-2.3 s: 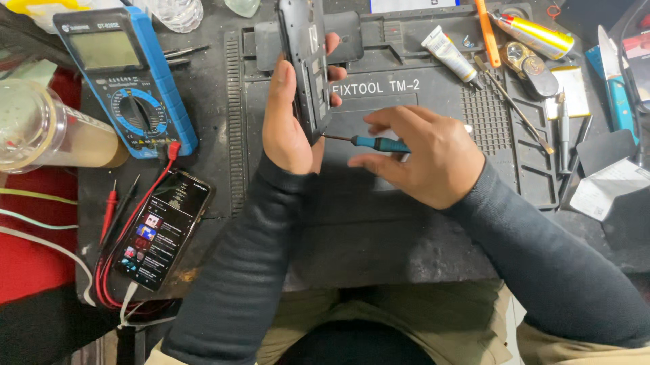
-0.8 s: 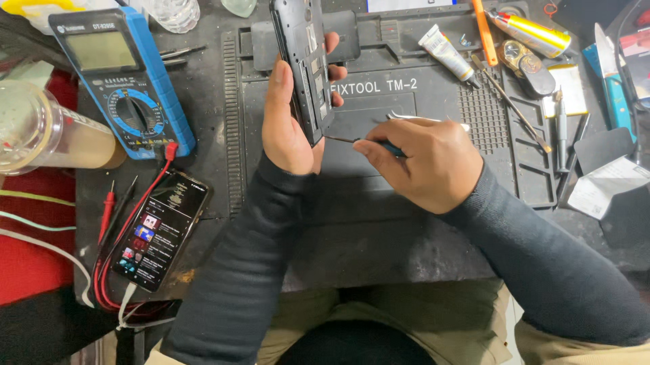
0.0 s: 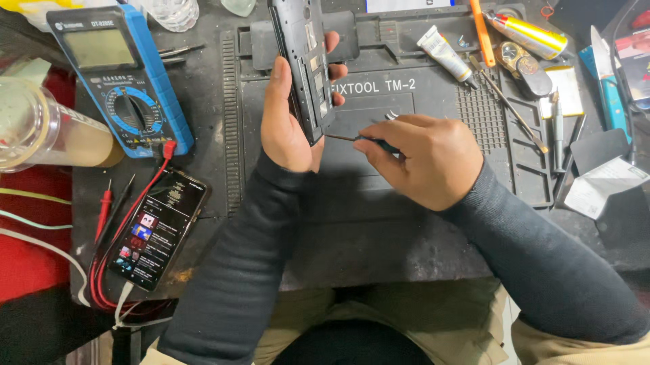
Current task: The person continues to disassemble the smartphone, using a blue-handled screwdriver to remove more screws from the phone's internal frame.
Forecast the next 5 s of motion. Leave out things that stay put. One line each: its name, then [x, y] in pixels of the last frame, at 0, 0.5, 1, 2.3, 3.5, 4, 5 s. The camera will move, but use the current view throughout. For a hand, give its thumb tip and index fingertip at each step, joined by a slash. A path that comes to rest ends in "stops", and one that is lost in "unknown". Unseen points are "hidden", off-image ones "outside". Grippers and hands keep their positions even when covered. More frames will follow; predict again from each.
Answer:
black smartphone with exposed internal frame: [304, 63] [276, 64] [273, 63] [295, 62] [389, 92] [399, 94] [384, 104]
blue-handled screwdriver: [382, 145] [386, 142] [411, 118] [334, 94] stops
left hand: [278, 63]/[320, 33] [239, 62]/[281, 20] [236, 58]/[283, 20] [268, 57]/[315, 30] [379, 112]/[390, 83] [385, 120]/[398, 89] [375, 117]/[397, 76]
right hand: [359, 152]/[366, 127] [377, 151]/[385, 134] [379, 141]/[410, 101] [379, 130]/[394, 77] [387, 108]/[425, 73] [391, 113]/[435, 79] [379, 120]/[397, 99]

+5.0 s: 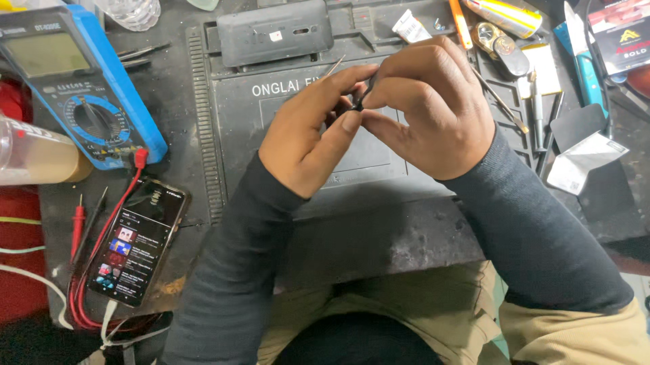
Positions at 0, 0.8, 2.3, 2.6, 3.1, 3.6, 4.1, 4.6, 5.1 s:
black smartphone with exposed internal frame: [361, 96] [313, 111] [291, 155] [291, 156] [298, 153] [303, 155] [305, 150] [313, 150] [320, 154]
left hand: [352, 111]/[372, 66] [275, 92]/[336, 85] [236, 182]/[242, 145] [239, 180]/[241, 144] [251, 175]/[256, 133] [263, 172]/[267, 129] [276, 173]/[277, 128] [288, 179]/[285, 131] [301, 191]/[265, 115]
right hand: [357, 113]/[373, 91] [344, 143]/[356, 62] [299, 188]/[300, 125] [299, 188]/[299, 126] [309, 188]/[301, 120] [307, 184]/[301, 113] [306, 178]/[294, 107] [315, 177]/[297, 109] [310, 201]/[300, 143]

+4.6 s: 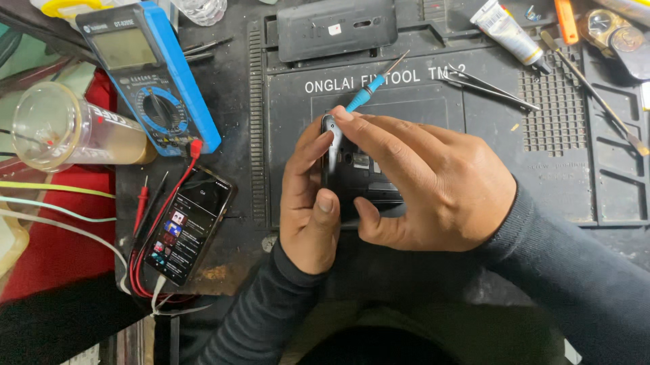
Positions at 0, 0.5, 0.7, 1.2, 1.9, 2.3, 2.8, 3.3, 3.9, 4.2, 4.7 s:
black smartphone with exposed internal frame: [357, 165] [365, 170] [365, 161] [376, 168] [394, 160] [415, 157] [415, 156] [419, 153] [437, 122] [436, 110] [403, 127]
left hand: [326, 195]/[329, 141] [339, 211]/[311, 121] [342, 214]/[327, 136] [365, 212]/[349, 147] [218, 263]/[170, 238] [218, 269]/[145, 249] [202, 297]/[154, 284] [257, 325]/[205, 285] [444, 153]/[463, 57] [418, 152]/[450, 64] [378, 146]/[440, 73]
right hand: [357, 195]/[344, 119] [349, 220]/[344, 156] [360, 214]/[346, 173] [355, 208]/[370, 189] [370, 198]/[403, 160] [381, 198]/[430, 150] [380, 200]/[432, 144] [397, 211]/[435, 149] [424, 158]/[465, 120] [407, 172]/[449, 128] [400, 172]/[454, 76]

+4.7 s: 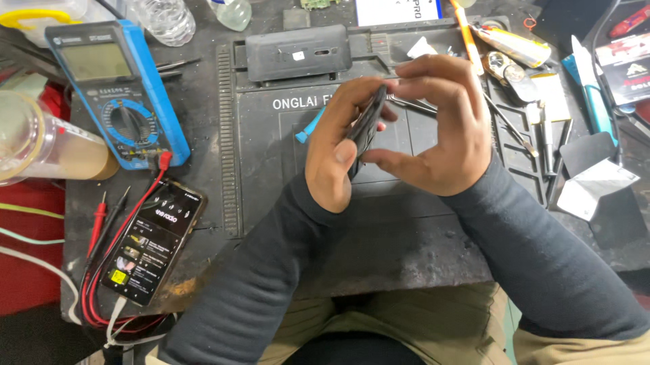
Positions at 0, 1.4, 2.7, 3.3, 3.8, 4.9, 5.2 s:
black smartphone with exposed internal frame: [366, 127] [325, 127] [387, 127] [391, 131] [388, 135] [397, 151] [398, 151]
curved metal tweezers: [414, 105] hidden [418, 186] [417, 173] [415, 172] [456, 133] [455, 133]
left hand: [349, 139]/[390, 87] [281, 101]/[340, 65] [377, 148]/[400, 94] [390, 162]/[403, 94] [385, 167]/[403, 92] [388, 176]/[414, 119] [390, 178]/[415, 119]
right hand: [364, 166]/[400, 89] [432, 97]/[439, 94] [372, 177]/[395, 144] [386, 187]/[413, 142] [386, 171]/[407, 143] [447, 139]/[442, 136] [437, 144]/[430, 144]

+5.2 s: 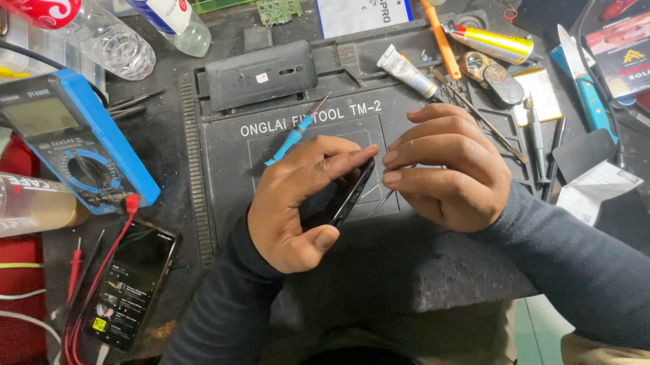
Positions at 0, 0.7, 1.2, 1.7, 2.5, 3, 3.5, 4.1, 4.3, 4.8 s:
black smartphone with exposed internal frame: [348, 193] [349, 197] [356, 195] [351, 192] [355, 194] [353, 193] [353, 195] [298, 174] [296, 166] [297, 156]
curved metal tweezers: [404, 174] [401, 178] [418, 156] [412, 166] [394, 186] [390, 184] [399, 172] [357, 166] [326, 127] [320, 96]
left hand: [335, 231]/[371, 150] [339, 232]/[375, 153] [340, 233]/[377, 155] [332, 223]/[371, 152] [338, 224]/[378, 153] [335, 221]/[377, 151] [335, 224]/[377, 153] [258, 157]/[314, 104] [249, 130]/[300, 100] [248, 107]/[312, 105]
right hand: [397, 176]/[389, 177] [403, 184]/[385, 186] [413, 163]/[406, 162] [399, 171]/[401, 173] [403, 181]/[388, 174] [392, 183]/[382, 182] [403, 161]/[385, 157] [300, 194]/[304, 108] [288, 171]/[297, 96] [289, 154]/[300, 91]

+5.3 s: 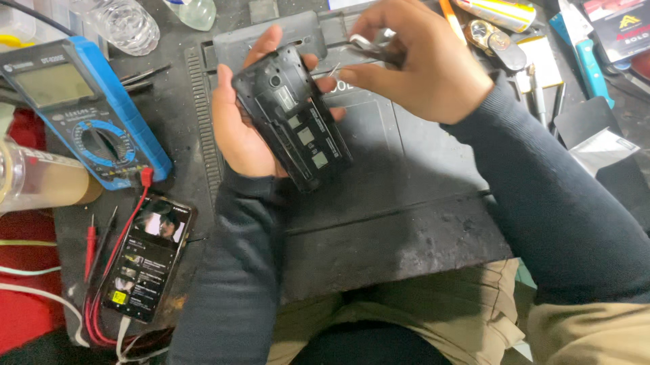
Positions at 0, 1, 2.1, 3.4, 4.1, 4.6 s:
black smartphone with exposed internal frame: [292, 118] [248, 113] [261, 104] [281, 107] [279, 106] [281, 113]
blue-handled screwdriver: [323, 73] [309, 107] [370, 114] [373, 108] [376, 107] [372, 116]
curved metal tweezers: [374, 49] hidden [389, 99] [389, 99] hidden hidden
left hand: [222, 69]/[279, 33] [147, 84]/[205, 57] [168, 106]/[221, 64] [242, 102]/[273, 71] [236, 101]/[268, 72] [241, 105]/[275, 76]
right hand: [346, 79]/[358, 44] [320, 99]/[323, 100] [367, 144]/[378, 127] [353, 121]/[360, 130] [349, 129]/[350, 84] [351, 134]/[354, 90]

